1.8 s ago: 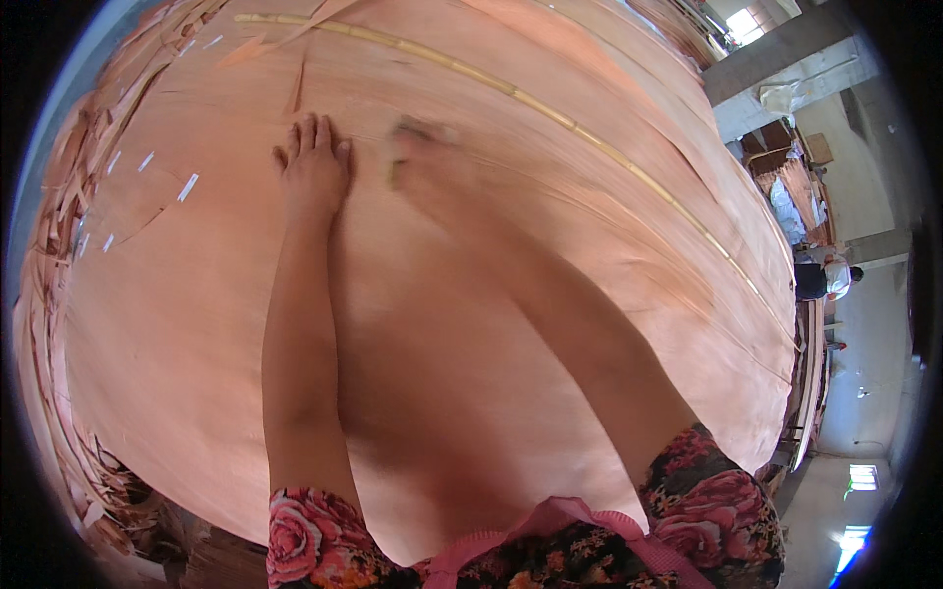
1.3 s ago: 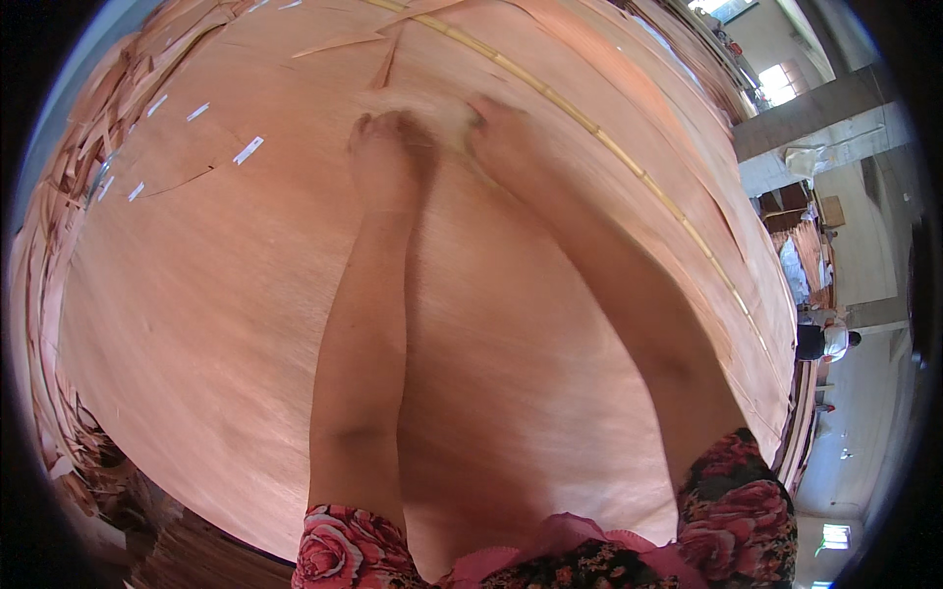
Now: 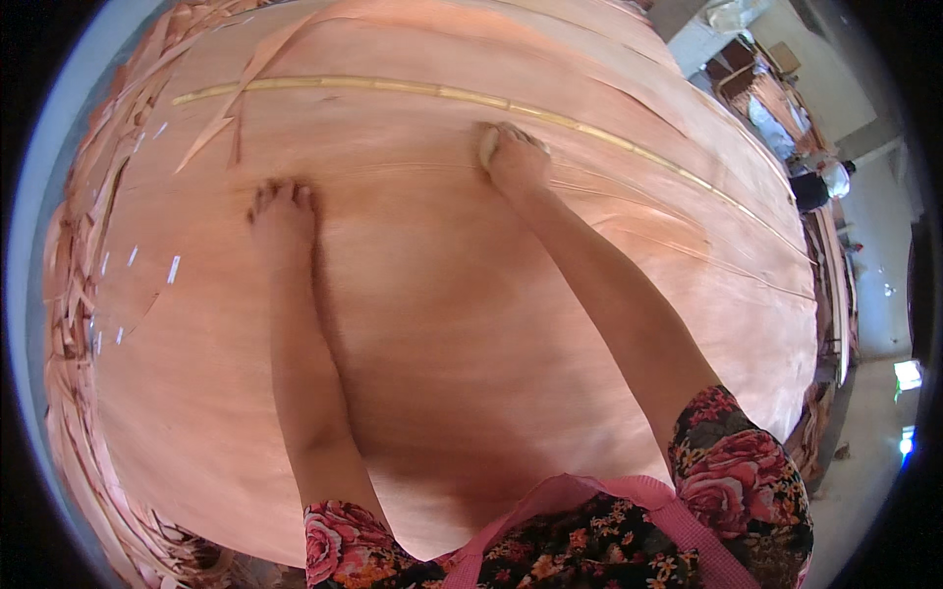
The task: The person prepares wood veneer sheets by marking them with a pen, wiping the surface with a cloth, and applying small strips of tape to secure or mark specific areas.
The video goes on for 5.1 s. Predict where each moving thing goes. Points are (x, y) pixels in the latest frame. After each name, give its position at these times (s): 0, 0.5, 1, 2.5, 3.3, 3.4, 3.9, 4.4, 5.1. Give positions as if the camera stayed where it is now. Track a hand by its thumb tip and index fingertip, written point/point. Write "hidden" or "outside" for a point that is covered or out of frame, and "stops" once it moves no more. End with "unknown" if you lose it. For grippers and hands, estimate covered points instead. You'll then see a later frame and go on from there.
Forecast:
yellowish wiping sponge: (498, 147) (254, 191) (730, 266) (781, 290) (792, 295) (791, 296) (793, 296) (790, 296) (809, 302)
left hand: (301, 192)/(284, 184) (211, 212)/(186, 215) (265, 172)/(233, 163) (737, 284)/(733, 258) (758, 292)/(756, 270) (766, 298)/(764, 278) (770, 304)/(769, 285) (765, 304)/(767, 281) (783, 342)/(787, 323)
right hand: (501, 151)/(500, 132) (254, 213)/(243, 206) (709, 271)/(712, 254) (763, 285)/(760, 280) (777, 291)/(773, 287) (778, 293)/(773, 289) (778, 294)/(775, 288) (773, 294)/(770, 285) (802, 299)/(798, 296)

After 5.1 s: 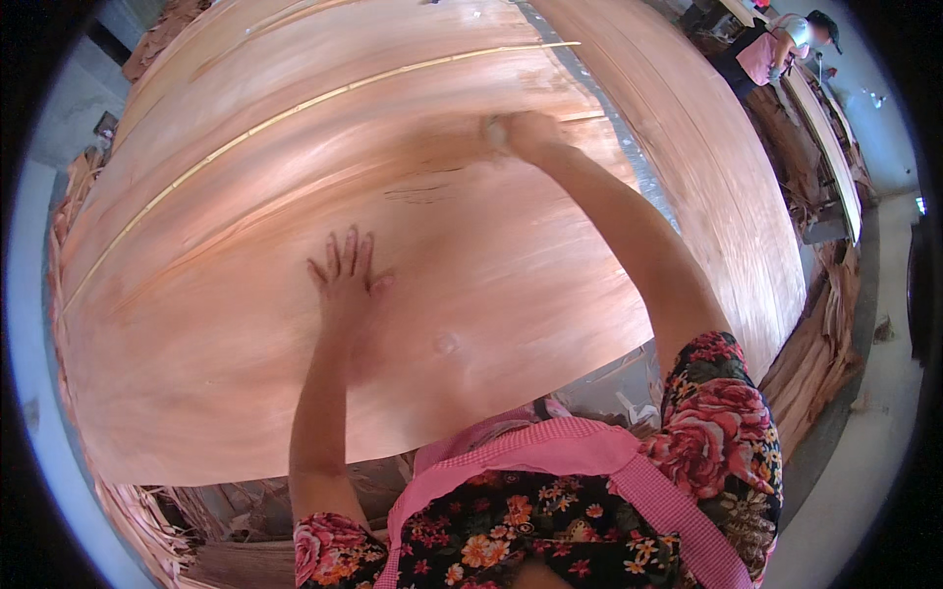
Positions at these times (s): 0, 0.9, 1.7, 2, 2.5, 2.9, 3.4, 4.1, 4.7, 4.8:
yellowish wiping sponge: (501, 134) (714, 313) (701, 180) (643, 90) (559, 68) (570, 59) stops
long white tape strip: hidden hidden hidden hidden hidden (633, 98) (624, 70) (637, 98) (537, 59) (532, 63)
left hand: (389, 276)/(372, 235) (570, 271)/(551, 235) (607, 284)/(591, 262) (670, 195)/(658, 183) (595, 190)/(585, 202) (653, 92)/(651, 97) (634, 107)/(625, 107) (637, 104)/(618, 106) (541, 95)/(538, 105) (542, 95)/(536, 104)
right hand: (516, 134)/(515, 131) (713, 310)/(706, 303) (707, 180)/(694, 178) (641, 93)/(632, 86) (552, 73)/(542, 65) (620, 107)/(622, 117) (630, 45)/(623, 48) (636, 95)/(637, 98) (587, 86)/(560, 69) (581, 94)/(550, 81)

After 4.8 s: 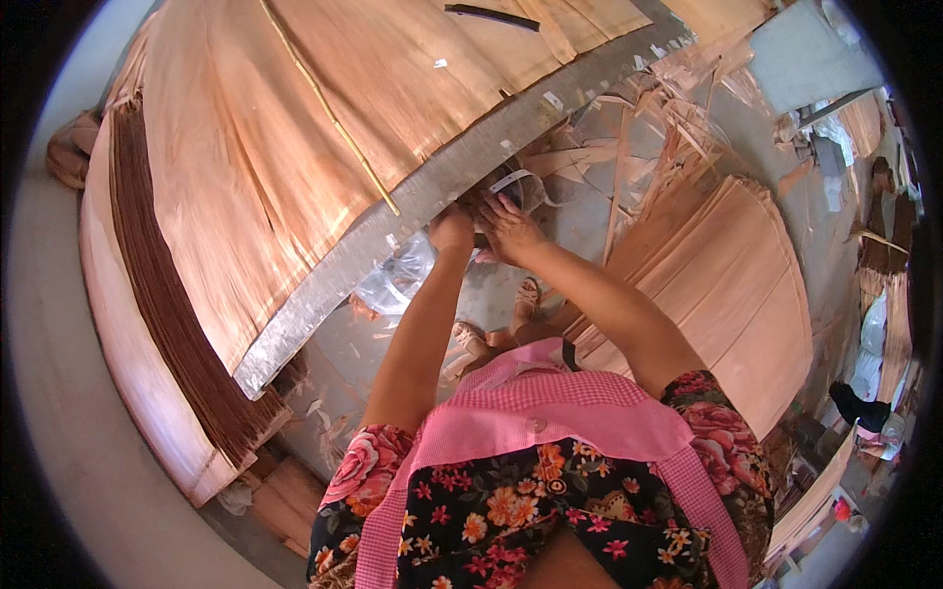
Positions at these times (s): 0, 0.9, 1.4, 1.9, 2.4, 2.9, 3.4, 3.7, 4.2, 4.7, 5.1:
long white tape strip: (516, 178) (431, 288) (400, 326) (385, 208) (404, 190) (337, 335) (299, 354) (413, 224) (694, 120) (727, 33) outside
black utility knife: (492, 16) (492, 16) (492, 16) (492, 16) (492, 16) (497, 8) (421, 49) (443, 116) (756, 91) (740, 4) outside
left hand: (463, 205)/(455, 203) (391, 395)/(385, 383) (320, 410)/(316, 409) (291, 331)/(264, 317) (297, 332)/(273, 315) (308, 362)/(312, 356) (236, 334)/(228, 321) (406, 154)/(394, 115) (584, 18)/outside (582, 46)/(542, 22) (595, 61)/(556, 26)
right hand: (480, 256)/(472, 206) (479, 262)/(475, 210) (546, 166)/(553, 134) (584, 26)/(606, 11) (597, 29)/(614, 12) (491, 29)/(484, 10) (412, 74)/(415, 67) (430, 163)/(408, 148) (723, 81)/(721, 87) (720, 8)/(718, 9) outside

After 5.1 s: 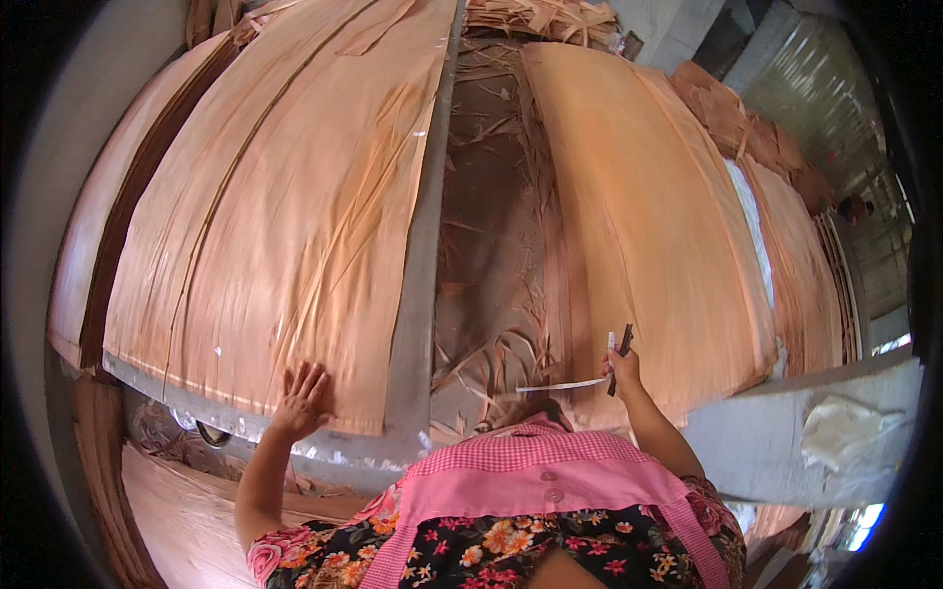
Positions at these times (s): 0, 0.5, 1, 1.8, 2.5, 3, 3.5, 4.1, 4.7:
long white tape strip: (578, 384) (588, 192) (510, 70) (454, 93) (398, 122) (349, 222) (287, 317) (180, 416) (142, 361)
black utility knife: (620, 359) (586, 187) (513, 64) (364, 49) (348, 181) (297, 281) (266, 344) (169, 413) (181, 346)
long reddish veneer strip: (377, 28) (377, 28) (377, 28) (372, 33) (337, 141) (290, 234) (246, 292) (164, 350) (169, 252)
left hand: (331, 420)/(324, 375) (408, 246)/(394, 228) (389, 156)/(367, 153) (468, 197)/(454, 202) (561, 310)/(553, 318) (552, 506)/(546, 512) (489, 576)/(486, 579) (163, 442)/(159, 435) (94, 319)/(92, 313)
right hand: (610, 349)/(608, 350) (569, 186)/(572, 189) (504, 75)/(511, 78) (364, 54)/(364, 53) (329, 198)/(330, 200) (275, 288)/(272, 286) (258, 339)/(254, 335) (175, 416)/(177, 412) (195, 342)/(199, 346)

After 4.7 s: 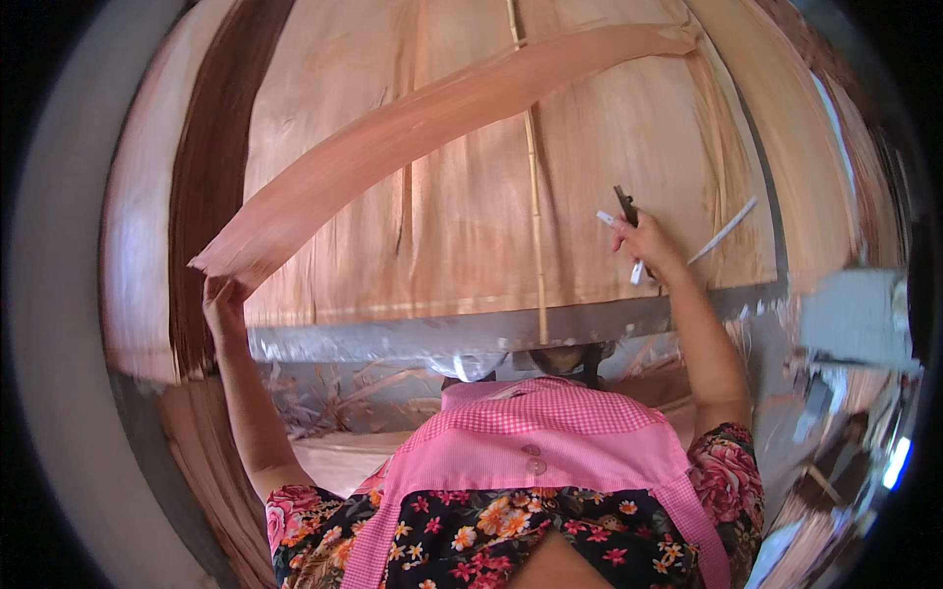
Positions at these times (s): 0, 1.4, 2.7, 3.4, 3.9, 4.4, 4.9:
long white tape strip: (704, 250) (649, 267) stops
black utility knife: (635, 228) (479, 232) (498, 237) (468, 237) (454, 243) (490, 228) (480, 288)
long reddish veneer strip: (435, 118) (288, 193) (417, 142) (422, 152) (424, 161) (422, 169) (435, 176)
left hand: (231, 282)/(224, 273) (141, 165)/(138, 171) (453, 225)/(464, 202) (450, 190)/(462, 172) (461, 210)/(467, 173) (462, 228)/(462, 164) (462, 226)/(462, 162)
right hand: (611, 225)/(611, 232) (462, 248)/(471, 235) (473, 244)/(493, 249) (463, 235)/(470, 233) (453, 260)/(468, 238) (496, 243)/(490, 216) (474, 310)/(498, 283)

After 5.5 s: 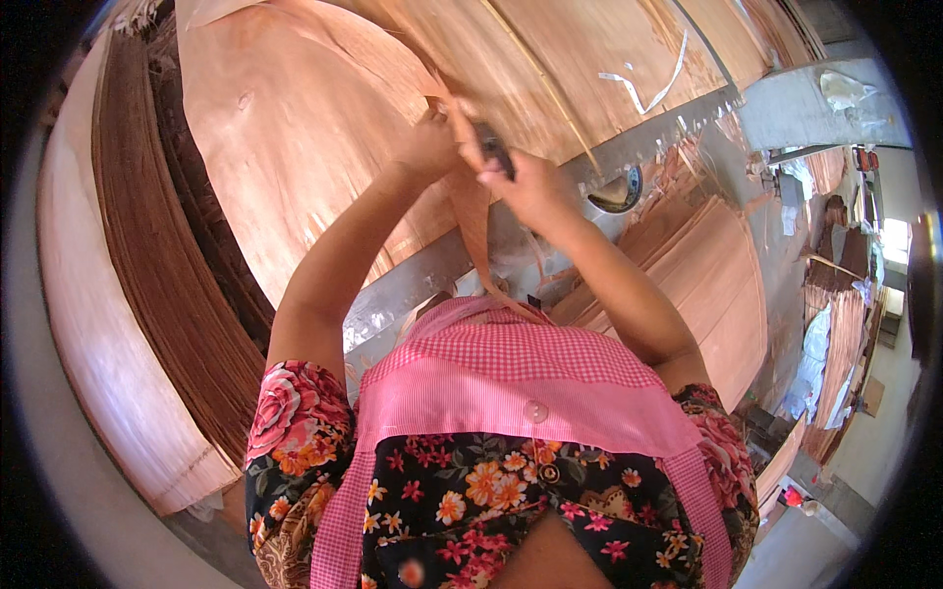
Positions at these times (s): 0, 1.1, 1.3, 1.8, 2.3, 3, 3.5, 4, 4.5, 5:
long white tape strip: (657, 99) (667, 91) (678, 78) (602, 89) (585, 98) (592, 120) (600, 122) (602, 131) (617, 132) (567, 118)
black utility knife: (497, 153) (611, 69) (631, 61) (426, 92) (484, 99) (479, 144) (507, 135) (514, 139) (533, 120) (467, 134)
long reddish veneer strip: (415, 81) (354, 149) stops
left hand: (462, 144)/(463, 128) (450, 141)/(451, 128) (448, 140)/(446, 125) (452, 139)/(447, 121) (457, 124)/(445, 107) (479, 193)/(470, 161) (531, 191)/(490, 148) (526, 191)/(487, 148) (491, 171)/(460, 143) (462, 166)/(438, 143)
right hand: (483, 178)/(497, 170) (611, 83)/(617, 78) (611, 73)/(607, 69) (436, 111)/(449, 105) (486, 114)/(489, 114) (487, 158)/(496, 157) (512, 157)/(517, 155) (521, 151)/(527, 148) (520, 141)/(524, 145) (455, 142)/(462, 147)

